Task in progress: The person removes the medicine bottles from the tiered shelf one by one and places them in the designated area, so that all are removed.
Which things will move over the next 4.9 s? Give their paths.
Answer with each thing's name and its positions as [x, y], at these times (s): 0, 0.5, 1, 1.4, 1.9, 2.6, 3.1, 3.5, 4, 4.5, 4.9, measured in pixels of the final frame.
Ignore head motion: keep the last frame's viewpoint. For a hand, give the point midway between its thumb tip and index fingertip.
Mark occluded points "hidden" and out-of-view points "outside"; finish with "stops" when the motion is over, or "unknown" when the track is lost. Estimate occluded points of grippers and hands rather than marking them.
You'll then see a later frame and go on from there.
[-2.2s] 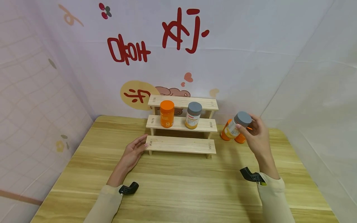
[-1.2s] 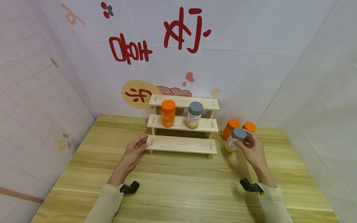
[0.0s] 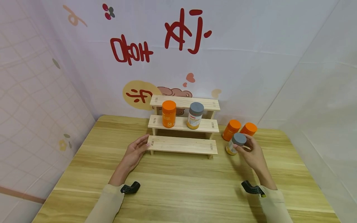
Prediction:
wider white-label bottle with gray cap: [195, 116] [195, 116] [195, 116] [195, 116] [195, 116] [195, 116] [195, 116] [194, 116] [200, 117] [208, 120] [216, 122]
right hand: [240, 140] [242, 135] [238, 128] [229, 125] [216, 120] [199, 115] [193, 115] [192, 116] [198, 116] [207, 120] [214, 122]

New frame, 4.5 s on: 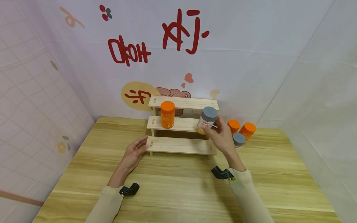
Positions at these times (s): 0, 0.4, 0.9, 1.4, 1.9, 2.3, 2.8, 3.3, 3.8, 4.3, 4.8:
wider white-label bottle with gray cap: [206, 120] [215, 123] [226, 124] [238, 124] [250, 126] [259, 128] [262, 134] [257, 141] [252, 147] stops
right hand: [206, 120] [213, 122] [225, 123] [237, 123] [250, 126] [259, 128] [263, 133] [258, 140] [254, 147] [254, 146] [262, 138]

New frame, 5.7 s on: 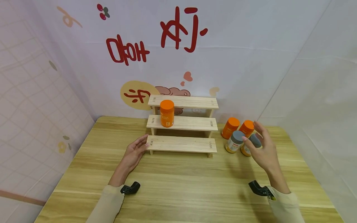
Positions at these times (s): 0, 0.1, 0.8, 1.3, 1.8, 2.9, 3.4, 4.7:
right hand: [250, 130] [247, 129] [226, 126] [211, 125] [196, 124] [178, 116] [168, 114] [164, 112]

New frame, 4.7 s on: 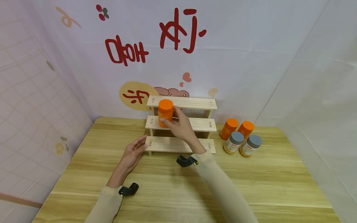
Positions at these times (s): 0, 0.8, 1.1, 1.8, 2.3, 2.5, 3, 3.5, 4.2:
orange medicine bottle: [166, 113] [178, 119] [186, 120] [203, 123] [218, 125] [224, 127] [232, 135] [233, 148] [236, 159]
right hand: [163, 113] [176, 119] [184, 121] [201, 123] [217, 127] [223, 128] [232, 135] [233, 148] [236, 159]

